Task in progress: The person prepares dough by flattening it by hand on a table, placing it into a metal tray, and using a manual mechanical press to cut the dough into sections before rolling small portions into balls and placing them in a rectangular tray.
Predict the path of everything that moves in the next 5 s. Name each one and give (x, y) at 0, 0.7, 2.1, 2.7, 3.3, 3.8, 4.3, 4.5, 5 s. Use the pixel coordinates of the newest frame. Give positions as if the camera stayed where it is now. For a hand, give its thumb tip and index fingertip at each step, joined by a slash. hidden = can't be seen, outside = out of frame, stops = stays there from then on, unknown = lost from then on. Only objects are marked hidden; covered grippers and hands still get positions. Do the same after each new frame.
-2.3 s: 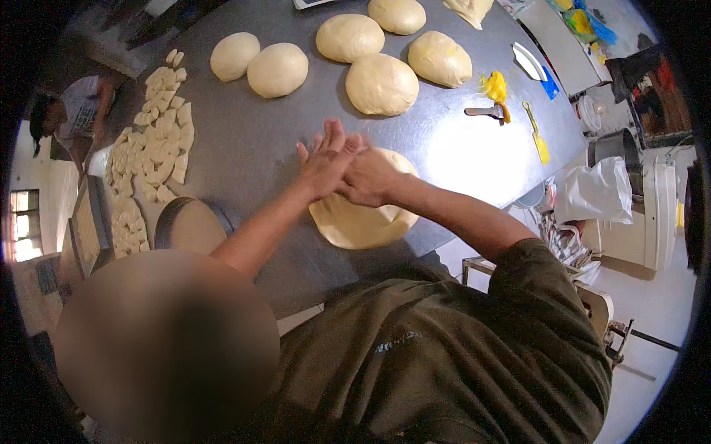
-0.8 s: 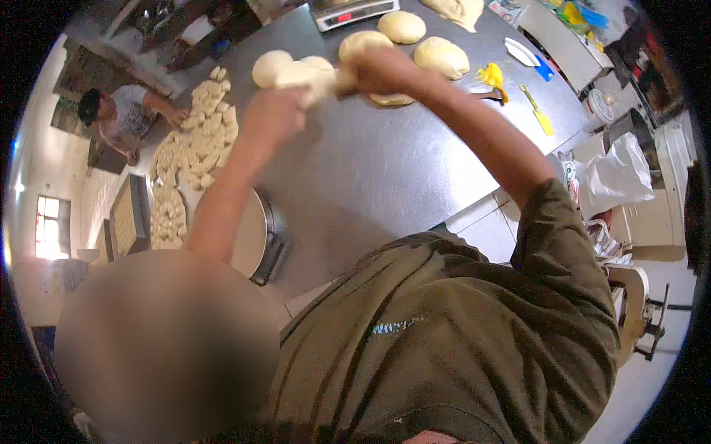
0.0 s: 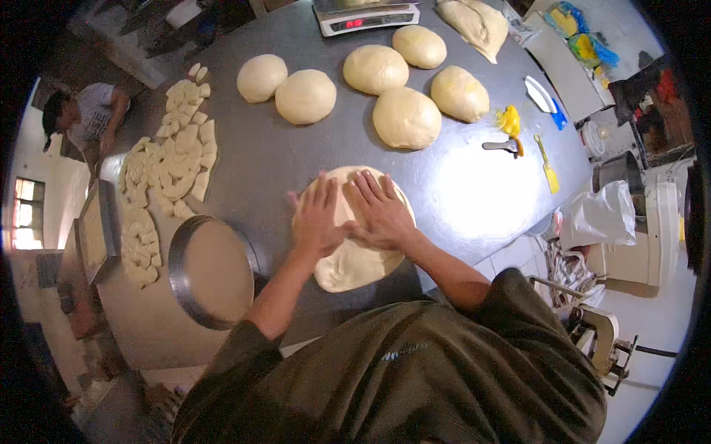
flattened dough round: (353, 229) (347, 219) (352, 211) (356, 211) (354, 214) (349, 220) (395, 191) (449, 197) (449, 225)
round metal pan: (213, 272) (213, 272) (213, 272) (213, 272) (213, 272) (213, 272) (213, 272) (213, 272) (237, 264)
left hand: (355, 215)/(329, 177) (285, 210)/(259, 195) (425, 289)/(415, 234) (370, 211)/(359, 200) (357, 206)/(330, 161) (315, 258)/(286, 260) (460, 240)/(442, 215) (421, 291)/(421, 245) (225, 319)/(202, 313)
right hand: (345, 231)/(353, 181) (349, 213)/(355, 173) (302, 263)/(300, 220) (366, 168)/(367, 147) (460, 112)/(465, 101) (326, 225)/(313, 193) (405, 183)/(384, 192) (425, 198)/(409, 201) (426, 216)/(423, 206)

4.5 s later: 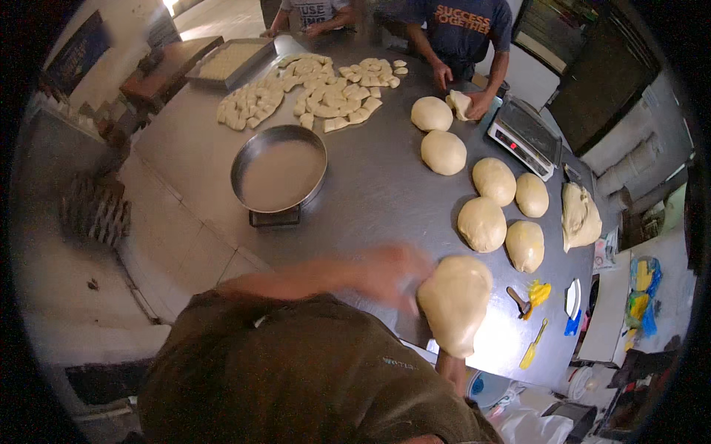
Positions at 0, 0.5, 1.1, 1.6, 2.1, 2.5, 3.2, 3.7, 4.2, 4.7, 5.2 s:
flattened dough round: (455, 302) (437, 318) (311, 207) (317, 202) (323, 199) (321, 189) (315, 189) (313, 194) (319, 192) (322, 186) (326, 202)
round metal pan: (279, 169) (298, 189) (317, 202) (315, 191) (315, 187) (307, 180) (307, 180) (307, 180) (303, 177) (314, 178) (313, 189)
left hand: (393, 306)/(422, 282) (254, 203)/(247, 183) (271, 181)/(277, 176) (273, 191)/(279, 174) (284, 192)/(284, 168) (315, 254)/(332, 217) (318, 253)/(336, 217) (329, 258)/(343, 214) (287, 155)/(296, 152) (278, 179)/(280, 164) (276, 186)/(280, 166)
right hand: (442, 286)/(431, 279) (431, 296)/(435, 291) (299, 207)/(307, 182) (293, 192)/(308, 172) (321, 170)/(337, 154) (328, 186)/(343, 169) (299, 158)/(319, 150) (318, 193)/(348, 173) (316, 188)/(324, 167) (284, 182)/(283, 172) (317, 176)/(328, 164)

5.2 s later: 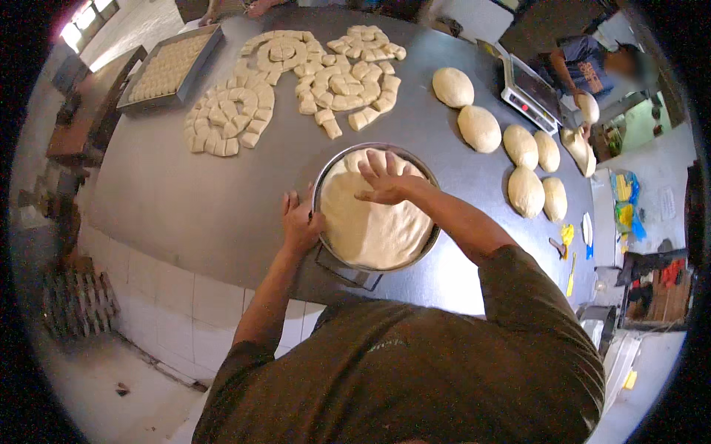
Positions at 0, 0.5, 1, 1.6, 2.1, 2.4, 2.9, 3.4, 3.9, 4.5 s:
flattened dough round: (375, 209) (369, 209) (377, 206) (379, 203) (380, 206) (380, 208) (374, 208) (381, 209) (391, 214) (408, 212)
round metal pan: (377, 206) (374, 209) (381, 208) (380, 205) (381, 204) (382, 207) (375, 208) (382, 205) (391, 213) (412, 212)
left hand: (314, 211)/(308, 184) (314, 216)/(308, 192) (325, 231)/(301, 206) (327, 231)/(312, 204) (320, 212)/(313, 184) (320, 211)/(314, 183) (316, 205)/(312, 176) (321, 208)/(317, 178) (327, 228)/(320, 205) (321, 218)/(314, 198)
right hand: (358, 184)/(359, 164) (383, 193)/(384, 176) (403, 184)/(395, 180) (338, 230)/(331, 200) (336, 219)/(332, 191) (389, 254)/(350, 212) (367, 258)/(358, 246) (350, 194)/(357, 190) (387, 212)/(394, 187) (447, 215)/(436, 218)

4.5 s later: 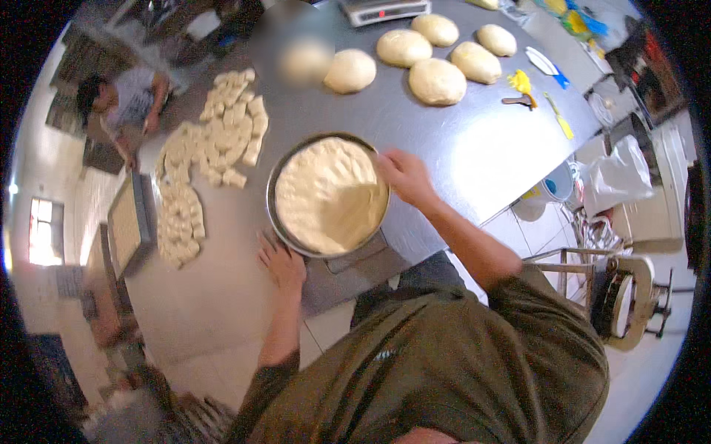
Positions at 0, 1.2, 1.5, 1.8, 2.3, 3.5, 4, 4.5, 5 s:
flattened dough round: (330, 194) (574, 329) (580, 327) hidden hidden hidden hidden hidden hidden
round metal pan: (328, 194) (576, 331) (583, 329) (597, 309) (620, 306) stops
white and black press latch handle: hidden (665, 314) (665, 314) (665, 314) (667, 305) (656, 307) hidden hidden (650, 312)
left hand: (287, 244)/(273, 233) (440, 221)/(456, 175) (429, 217)/(449, 170) (436, 207)/(447, 173) (664, 290)/(674, 284) (656, 301)/(652, 280) unknown
right hand: (360, 171)/(365, 177) (559, 343)/(556, 342) (568, 345)/(564, 345) (591, 337)/(582, 317) (665, 301)/(664, 299) unknown

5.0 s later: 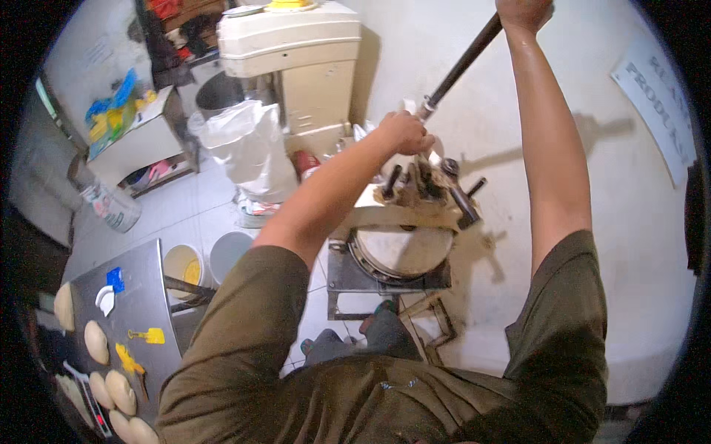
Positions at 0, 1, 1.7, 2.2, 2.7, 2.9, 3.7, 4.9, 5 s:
flattened dough round: hidden hidden (393, 283) (387, 344) outside outside hidden hidden hidden
round metal pan: (398, 272) (401, 275) (392, 280) (390, 331) outside outside (556, 438) outside outside
long dark press lever: (469, 58) outside stops
white and black press latch handle: (442, 166) (449, 158) (444, 148) hidden hidden hidden hidden hidden hidden
left hand: (431, 140)/(416, 138) (400, 183)/(388, 162) (320, 352)/(300, 323) outside outside outside (365, 262)/(438, 287) (564, 416)/(553, 424) (565, 414)/(554, 422)
right hand: outside (393, 305)/(388, 306) (405, 311)/(406, 306) (440, 354)/(434, 358) (386, 397)/(367, 401) (372, 394)/(362, 408) (465, 329)/(451, 345) (478, 399)/(478, 409) (477, 396)/(475, 406)

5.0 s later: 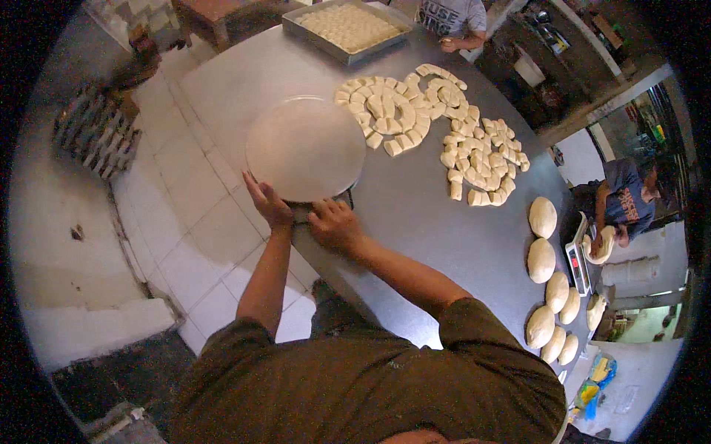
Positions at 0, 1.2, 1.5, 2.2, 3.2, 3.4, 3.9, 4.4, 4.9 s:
flattened dough round: hidden (298, 131) (302, 131) (306, 146) stops
round metal pan: (304, 150) (413, 72) (446, 233) (452, 251) stops
large dough ball: (557, 292) (557, 292) (557, 292) (557, 292) (557, 292) (557, 292) (506, 238) (475, 384) (438, 336)
small dough piece: hidden (445, 115) (464, 283) (431, 287) hidden hidden hidden hidden hidden
left hand: (261, 183)/(244, 171) (285, 161)/(272, 153) (279, 159)/(268, 149) (430, 295)/(426, 281) (485, 329)/(496, 298) (481, 332)/(494, 300) (478, 327)/(493, 296) (487, 329)/(501, 298) (518, 363)/(523, 322)
right hand: (315, 228)/(320, 222) (458, 102)/(465, 115) (495, 271)/(489, 281) (473, 348)/(478, 348) (551, 318)/(547, 316) (578, 318)/(563, 317) (581, 283)/(576, 276) (516, 396)/(529, 390) (532, 378)/(540, 381)

